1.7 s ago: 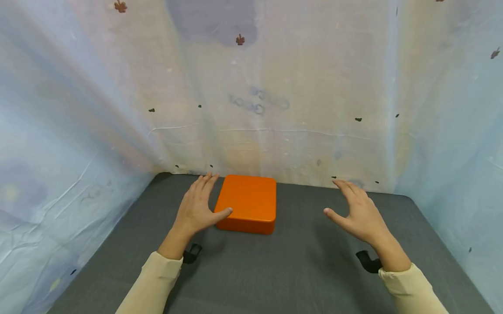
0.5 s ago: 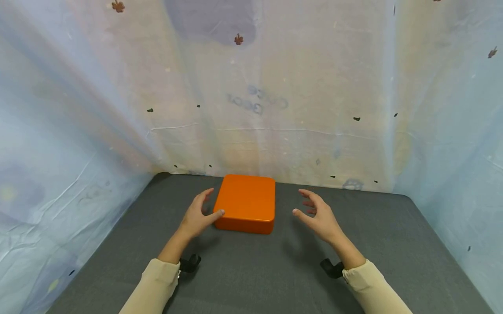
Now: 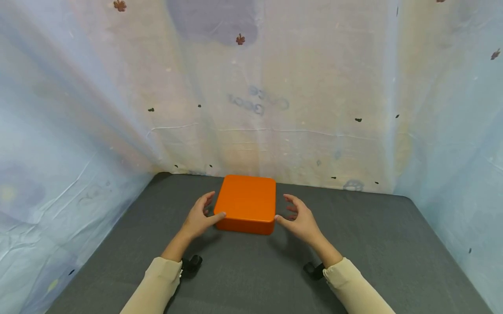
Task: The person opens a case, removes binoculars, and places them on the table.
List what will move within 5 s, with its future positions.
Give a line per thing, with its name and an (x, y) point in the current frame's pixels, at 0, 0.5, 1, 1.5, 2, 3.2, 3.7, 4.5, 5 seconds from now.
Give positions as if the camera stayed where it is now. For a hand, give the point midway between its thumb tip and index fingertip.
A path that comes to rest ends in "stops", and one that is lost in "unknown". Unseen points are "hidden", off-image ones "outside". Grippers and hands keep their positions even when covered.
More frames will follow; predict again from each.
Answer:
right hand: (276, 207) (267, 210) stops

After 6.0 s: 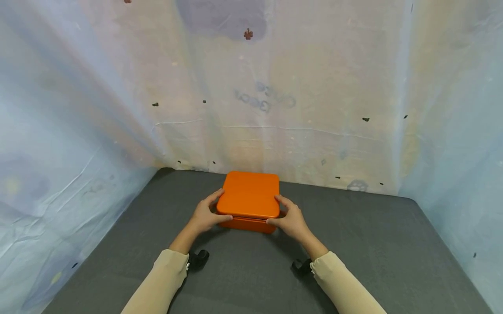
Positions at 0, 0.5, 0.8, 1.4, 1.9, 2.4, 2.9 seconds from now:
orange square lid: (249, 194) (250, 193) (250, 192) (253, 189) (254, 188) (261, 188) (270, 188)
left hand: (224, 203) (225, 203) (225, 201) (227, 199) (229, 198) (235, 199) (244, 199)
right hand: (268, 208) (267, 208) (267, 207) (271, 205) (275, 203) (281, 205) (290, 206)

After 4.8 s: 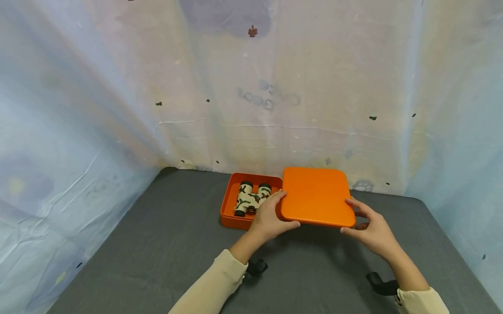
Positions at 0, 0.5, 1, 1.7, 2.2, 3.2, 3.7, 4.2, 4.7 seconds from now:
orange square lid: (317, 196) (324, 200) (328, 203) (332, 207) (334, 208) (333, 213) stops
left hand: (290, 208) (298, 210) (301, 214) (307, 218) (310, 220) unknown
right hand: (340, 214) (348, 218) (352, 222) (355, 225) (357, 227) (353, 231) stops

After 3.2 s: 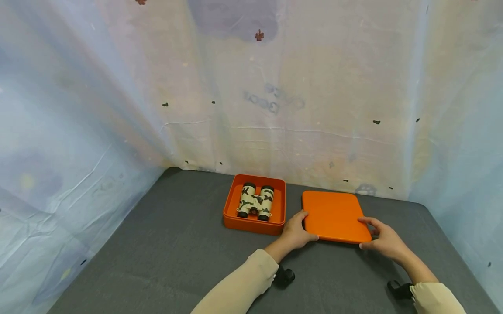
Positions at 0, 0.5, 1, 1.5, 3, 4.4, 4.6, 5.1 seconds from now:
right hand: (356, 234) (354, 234) (353, 235) (352, 235) (349, 222) (334, 213) (331, 210) (314, 199)

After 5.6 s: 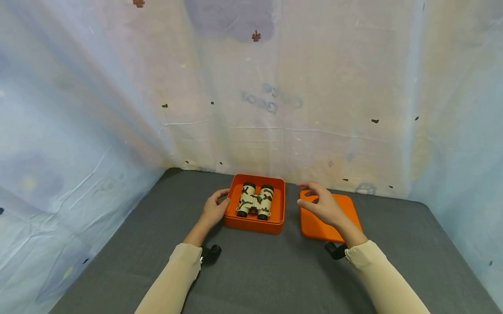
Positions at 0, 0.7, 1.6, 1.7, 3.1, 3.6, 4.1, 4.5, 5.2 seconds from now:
right hand: (294, 193) (274, 192) (254, 197) (253, 198) (249, 204) (250, 204) (250, 202) (248, 199) (250, 196)

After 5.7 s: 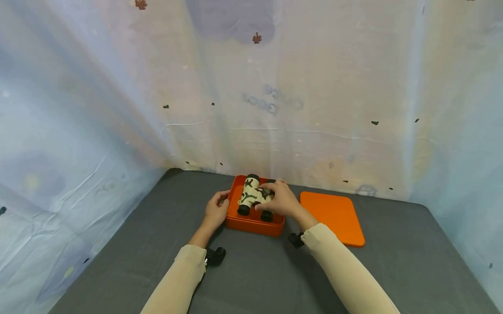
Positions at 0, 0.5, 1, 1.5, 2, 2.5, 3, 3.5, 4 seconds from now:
camouflage binoculars: (258, 196) (257, 200) (259, 207) (265, 218) (272, 232) (282, 244) (289, 257) (292, 262) (294, 263)
right hand: (253, 199) (253, 202) (254, 211) (259, 223) (267, 238) (277, 250) (283, 262) (286, 268) (287, 268)

